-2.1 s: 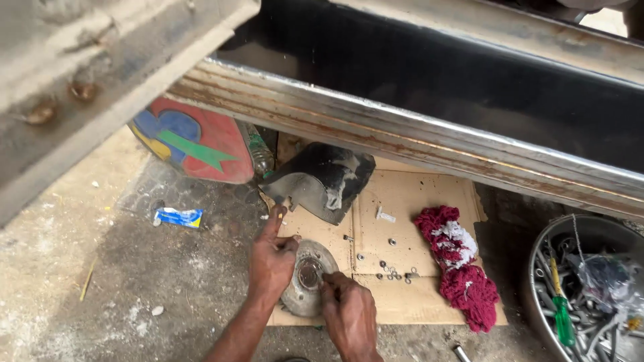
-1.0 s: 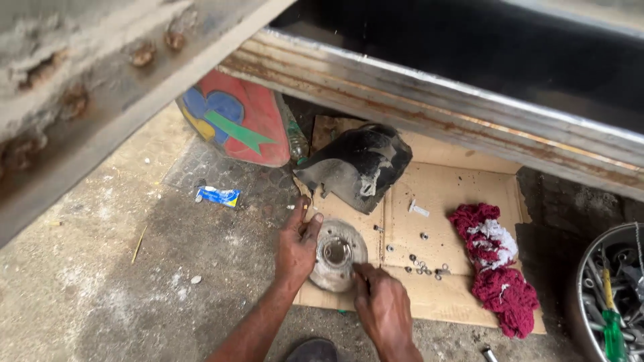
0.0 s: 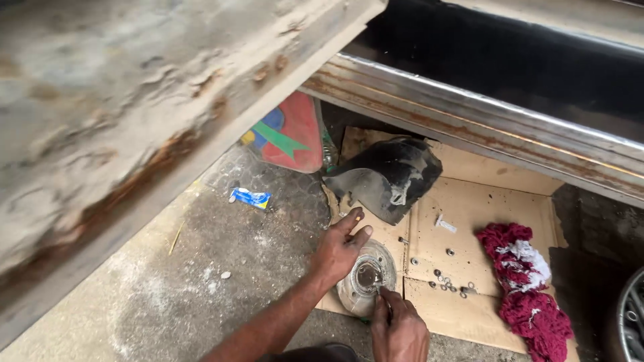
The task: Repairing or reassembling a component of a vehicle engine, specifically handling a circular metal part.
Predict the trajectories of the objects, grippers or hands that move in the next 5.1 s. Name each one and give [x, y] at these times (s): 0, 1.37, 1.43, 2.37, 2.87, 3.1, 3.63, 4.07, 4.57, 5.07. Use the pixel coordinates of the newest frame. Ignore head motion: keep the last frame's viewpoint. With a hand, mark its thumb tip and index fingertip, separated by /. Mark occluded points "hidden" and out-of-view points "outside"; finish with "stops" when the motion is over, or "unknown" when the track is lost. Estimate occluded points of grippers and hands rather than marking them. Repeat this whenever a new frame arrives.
round metal cylinder head: [367, 278] [385, 286] [387, 288] [392, 293] [393, 309] [390, 312] [408, 304] [409, 298] [409, 308] [415, 298]
cigarette: hidden [378, 217] [379, 219] [383, 229] [386, 234] [386, 236] hidden hidden hidden hidden
left hand: [371, 232]/[361, 210] [392, 245]/[377, 206] [396, 250]/[379, 207] [413, 267]/[394, 212] [405, 267]/[383, 217] [407, 268]/[386, 216] [422, 276]/[404, 215] [423, 277]/[408, 216] [425, 281]/[405, 219] [429, 276]/[412, 214]
right hand: [381, 300]/[385, 290] [386, 305]/[384, 307] [385, 310]/[382, 312] [406, 326]/[399, 304] [396, 322]/[395, 310] [398, 327]/[395, 320] [390, 332]/[394, 322] [395, 325]/[398, 309] [397, 325]/[398, 315] [392, 321]/[393, 322]

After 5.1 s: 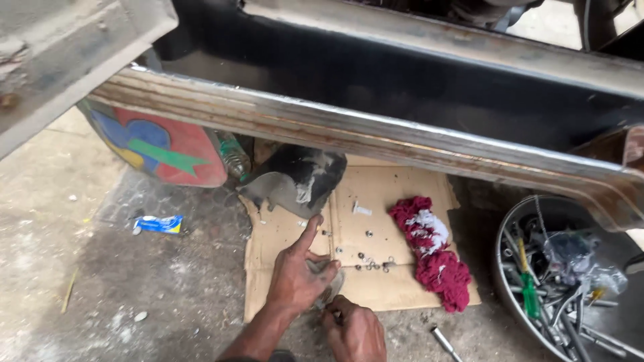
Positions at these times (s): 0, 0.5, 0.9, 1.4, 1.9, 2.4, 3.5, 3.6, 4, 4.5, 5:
round metal cylinder head: [326, 288] [326, 284] [330, 281] [329, 278] [334, 278] [331, 278] [314, 288] [316, 288] [316, 287] [311, 273] [302, 282]
thin metal scraper blade: hidden hidden [332, 300] hidden hidden hidden hidden [321, 284] hidden hidden hidden
left hand: [336, 263]/[314, 208] [338, 263]/[316, 206] [343, 266]/[319, 209] [343, 261]/[318, 210] [346, 263]/[318, 208] [342, 262]/[316, 206] [324, 255]/[301, 205] [327, 256]/[302, 204] [328, 254]/[302, 205] [321, 265]/[285, 214] [313, 241]/[275, 216]
right hand: [318, 312]/[319, 313] [324, 314]/[326, 312] [324, 311]/[326, 309] [335, 295]/[337, 288] [330, 307]/[330, 305] [329, 301]/[329, 299] [314, 305]/[315, 312] [329, 294]/[326, 295] [321, 307]/[320, 303] [329, 296]/[324, 295] [317, 310]/[310, 298]

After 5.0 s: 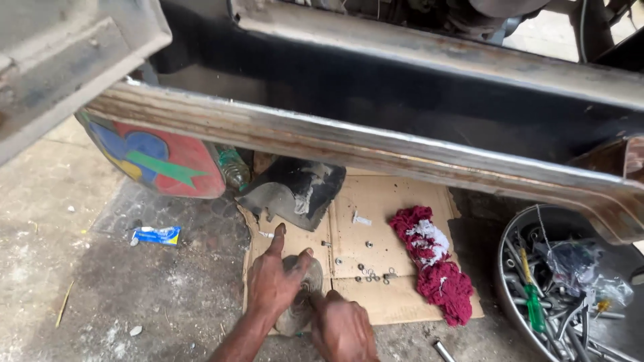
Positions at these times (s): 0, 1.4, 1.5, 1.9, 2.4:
round metal cylinder head: [301, 295] [319, 294] [322, 299] [316, 297] [310, 298]
left hand: [312, 253]/[274, 227] [324, 264]/[293, 224] [322, 263]/[292, 225] [320, 256]/[290, 219] [318, 261]/[289, 222]
right hand: [316, 322]/[309, 310] [329, 322]/[329, 312] [329, 319]/[330, 310] [334, 311]/[331, 296] [350, 315]/[348, 301]

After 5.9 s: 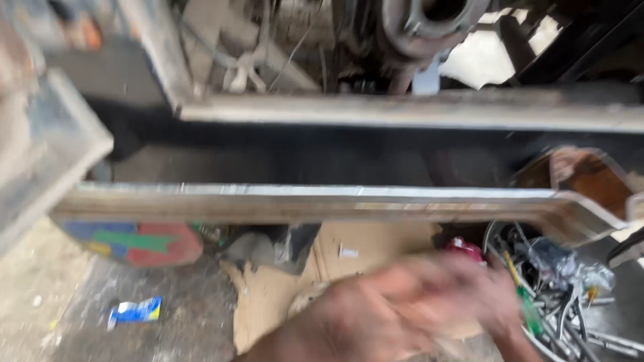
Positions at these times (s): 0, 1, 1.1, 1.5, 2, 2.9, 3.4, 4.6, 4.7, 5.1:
round metal cylinder head: [307, 300] [307, 300] [307, 300] [307, 300] [307, 300] [307, 300] [305, 336] [309, 336] [309, 326] [309, 335]
thin metal scraper blade: hidden hidden hidden [414, 348] [332, 357] [343, 338] [323, 333] [315, 340] [315, 337] [317, 323]
red and white rag: [463, 251] [402, 293] [433, 270] [450, 242] [428, 257] stops
cigarette: hidden hidden hidden hidden hidden [210, 313] [262, 297] [274, 288] [280, 276] [279, 282]
right hand: [464, 273]/[467, 259] [415, 267]/[425, 249] [436, 254]/[456, 244] [424, 274]/[423, 267] [356, 343]/[360, 333] [372, 335]/[371, 323] [343, 328]/[340, 328] [340, 347]/[334, 335] [338, 346]/[332, 333] [335, 341]/[329, 328]

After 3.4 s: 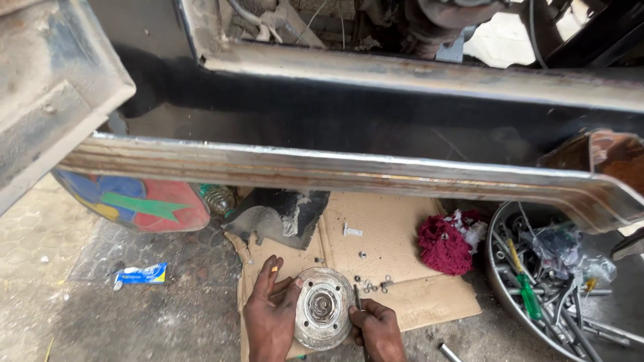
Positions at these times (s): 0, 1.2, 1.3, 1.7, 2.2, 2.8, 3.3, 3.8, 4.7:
round metal cylinder head: [322, 307] [326, 308] [327, 299] [327, 307] [343, 323] [348, 321] [342, 333] [343, 322] [340, 317]
thin metal scraper blade: [357, 299] [345, 306] [346, 303] [349, 288] [366, 326] hidden hidden hidden hidden
cigarette: [275, 268] [287, 261] [294, 249] [293, 255] [319, 262] [324, 264] [323, 281] [325, 274] [326, 266]
left hand: [297, 285]/[274, 259] [304, 279]/[289, 249] [303, 278]/[290, 246] [305, 276]/[295, 242] [343, 286]/[319, 248] [345, 300]/[323, 252] [348, 320]/[327, 262] [344, 318]/[326, 260] [343, 309]/[330, 252]
right hand: [352, 307]/[348, 307] [349, 324]/[343, 312] [347, 323]/[342, 310] [345, 318]/[340, 305] [357, 341]/[357, 335] [344, 358]/[342, 354] outside/[346, 358] [343, 361]/[342, 354] [348, 355]/[345, 347]

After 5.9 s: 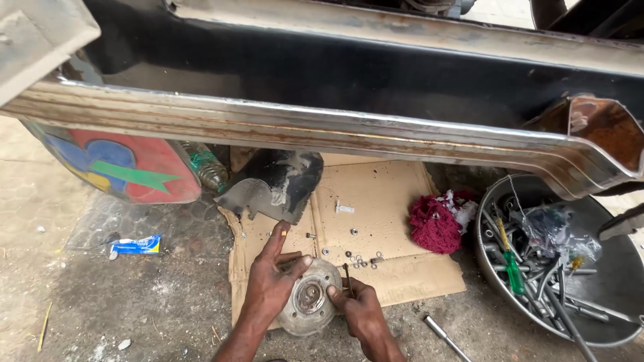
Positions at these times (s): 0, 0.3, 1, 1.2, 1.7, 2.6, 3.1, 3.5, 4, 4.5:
round metal cylinder head: [310, 296] [298, 299] [273, 277] [265, 288] [274, 303] [274, 278] [274, 279] [276, 283] [276, 278] [281, 282]
thin metal scraper blade: [348, 280] [347, 276] [346, 266] [337, 275] [315, 300] [303, 291] [285, 290] [286, 288] [287, 286] hidden
cigarette: [284, 233] [252, 248] [231, 221] [217, 230] [238, 224] [237, 219] [235, 218] [238, 222] [237, 218] [248, 224]
left hand: [309, 262]/[280, 220] [279, 268]/[249, 238] [246, 249]/[226, 211] [239, 252]/[219, 216] [284, 254]/[250, 219] [281, 255]/[248, 203] [289, 255]/[250, 211] [286, 255]/[248, 209] [289, 254]/[253, 209] [282, 255]/[248, 216]
right hand: [330, 289]/[333, 290] [320, 283]/[321, 270] [352, 279]/[352, 279] [345, 279]/[338, 283] [303, 326]/[297, 324] [317, 299]/[310, 290] [292, 298]/[285, 293] [286, 304]/[284, 297] [292, 298]/[287, 285] [278, 309]/[274, 308]

